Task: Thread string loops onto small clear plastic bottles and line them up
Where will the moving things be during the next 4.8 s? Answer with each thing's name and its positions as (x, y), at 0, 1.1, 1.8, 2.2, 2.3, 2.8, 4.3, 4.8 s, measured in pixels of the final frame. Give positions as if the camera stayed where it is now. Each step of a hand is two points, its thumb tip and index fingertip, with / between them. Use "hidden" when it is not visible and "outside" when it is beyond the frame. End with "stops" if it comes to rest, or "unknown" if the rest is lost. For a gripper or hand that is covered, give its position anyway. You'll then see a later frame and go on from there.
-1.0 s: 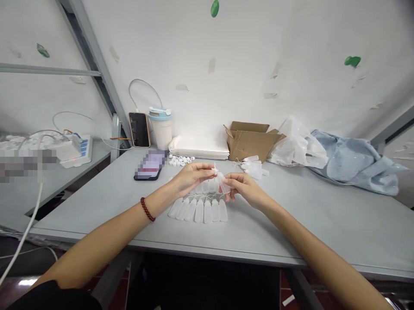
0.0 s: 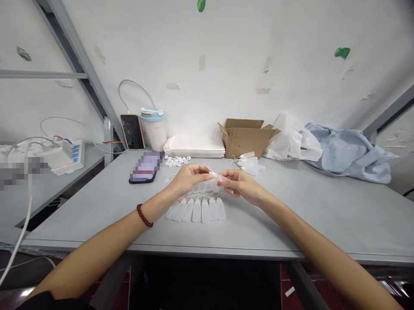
left hand: (214, 176)/(213, 174) (217, 174)/(213, 184) (217, 176)/(210, 186) (216, 179)/(215, 181) (217, 179)/(211, 186) (213, 173)/(208, 181) (216, 179)/(211, 189) (216, 181)/(203, 191)
right hand: (218, 179)/(218, 183) (220, 177)/(223, 190) (219, 177)/(224, 191) (220, 175)/(225, 189) (219, 176)/(223, 190) (218, 179)/(221, 185) (220, 178)/(217, 184) (220, 175)/(225, 186)

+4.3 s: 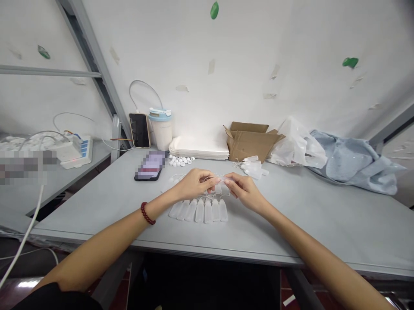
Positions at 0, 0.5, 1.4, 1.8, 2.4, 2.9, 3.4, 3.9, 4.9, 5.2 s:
small clear plastic bottle with string: (224, 180) (224, 181) (221, 182) (222, 182) (224, 182) (236, 168) (246, 172) (249, 176) stops
small white bottle cap: (217, 179) (216, 180) (215, 182) (216, 183) (217, 183) (230, 166) (241, 169) (243, 171) stops
small white bottle cap: hidden hidden hidden hidden hidden hidden hidden (182, 165) (190, 166) (195, 170)
left hand: (221, 180)/(215, 190) (221, 182)/(207, 192) (220, 186)/(208, 193) (220, 185)/(210, 192) (219, 184)/(215, 191) (192, 164)/(194, 164) (181, 165)/(185, 166) (180, 167)/(186, 168) (191, 169)/(191, 166) (198, 172)/(197, 172)
right hand: (225, 180)/(221, 185) (225, 176)/(229, 188) (224, 176)/(233, 189) (224, 174)/(237, 187) (225, 174)/(235, 187) (236, 166)/(236, 172) (242, 171)/(241, 168) (219, 184)/(214, 184) (218, 188)/(216, 190) (218, 186)/(217, 189)

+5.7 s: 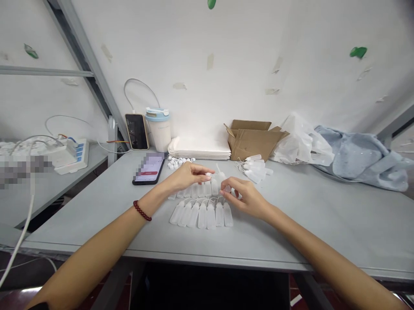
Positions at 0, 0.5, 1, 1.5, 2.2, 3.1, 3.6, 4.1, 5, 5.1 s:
small clear plastic bottle with string: (221, 179) (224, 186) (226, 187) (229, 185) (228, 182) (233, 186) (231, 186) (230, 189) (253, 169) (251, 172)
small white bottle cap: (208, 175) (216, 180) (218, 184) (222, 183) (220, 181) (225, 186) (225, 184) (235, 176) (246, 168) (244, 171)
left hand: (212, 178)/(215, 174) (219, 186)/(219, 182) (223, 191)/(223, 185) (225, 182)/(222, 190) (222, 176)/(217, 190) (226, 189)/(219, 195) (227, 180)/(217, 198) (225, 184)/(215, 197) (177, 163)/(178, 161) unknown
right hand: (224, 192)/(222, 194) (227, 197)/(229, 198) (227, 188)/(233, 186) (230, 185)/(235, 184) (228, 182)/(229, 182) (232, 178)/(236, 190) (227, 190)/(227, 186) (230, 186)/(227, 193) (247, 168)/(247, 166) (245, 173)/(247, 170)

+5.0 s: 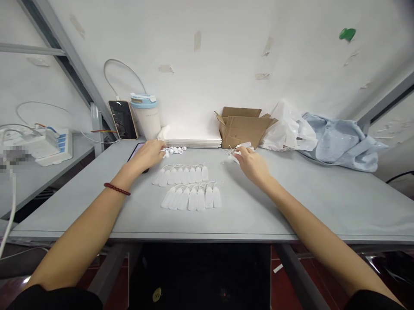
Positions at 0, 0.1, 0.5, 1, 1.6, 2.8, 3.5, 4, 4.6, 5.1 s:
small clear plastic bottle with string: (217, 197) (217, 197) (217, 197) (217, 197) (217, 198) (217, 174) (216, 173) (216, 172) (215, 170) (218, 172)
small white bottle cap: hidden hidden (167, 154) (168, 155) (174, 152) (207, 168) (207, 166) (206, 169) (207, 168) (210, 171)
right hand: (236, 155)/(236, 153) (234, 160)/(236, 157) (239, 165)/(241, 161) (242, 162)/(240, 162) (218, 194)/(234, 195) (215, 176)/(220, 178) (212, 175)/(217, 175) (212, 175)/(216, 172) (213, 173)/(215, 170) (218, 168)/(221, 173)

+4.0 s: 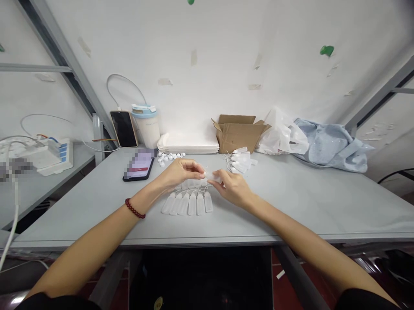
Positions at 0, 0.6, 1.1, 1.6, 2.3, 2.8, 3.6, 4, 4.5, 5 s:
small clear plastic bottle with string: (214, 177) (214, 175) (217, 177) (216, 174) (217, 172) (217, 174) (230, 159) (236, 163) (237, 163) hidden
small white bottle cap: (205, 174) (206, 173) (209, 176) (208, 173) (209, 170) (209, 174) (222, 158) (228, 160) (230, 160) hidden
left hand: (207, 176)/(204, 173) (209, 171)/(205, 181) (212, 178)/(214, 177) (211, 170)/(207, 181) (211, 173)/(211, 178) (211, 175)/(210, 179) (177, 157)/(179, 157) (162, 164)/(165, 161) (162, 165)/(166, 166) (166, 164)/(168, 169)
right hand: (210, 180)/(215, 177) (212, 177)/(214, 175) (216, 172)/(219, 177) (214, 176)/(215, 171) (217, 174)/(215, 172) (216, 177)/(213, 175) (227, 160)/(227, 165) (233, 163)/(234, 160) (237, 164)/(237, 165) (221, 171)/(220, 167)

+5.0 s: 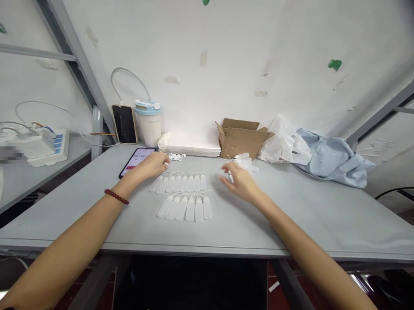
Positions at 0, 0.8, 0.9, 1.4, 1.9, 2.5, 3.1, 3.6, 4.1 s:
small clear plastic bottle with string: (203, 183) (215, 172) (213, 174) (212, 181) (214, 176) (214, 180) (214, 180) (215, 178) (215, 174)
small white bottle cap: (166, 164) (199, 169) (201, 169) (205, 175) (206, 174) (205, 177) (205, 177) (206, 175) (167, 249)
left hand: (165, 165)/(166, 170) (200, 169)/(201, 169) (204, 171)/(204, 168) (209, 177)/(209, 178) (208, 177)/(208, 175) (210, 179)/(208, 183) (210, 175)/(204, 185) (212, 179)/(211, 179) (207, 166)/(206, 178)
right hand: (221, 176)/(220, 171) (214, 176)/(214, 176) (214, 179)/(215, 180) (212, 190)/(217, 190) (215, 178)/(222, 180) (217, 175)/(223, 178) (211, 186)/(219, 178) (217, 174)/(220, 179) (217, 175)/(218, 175)

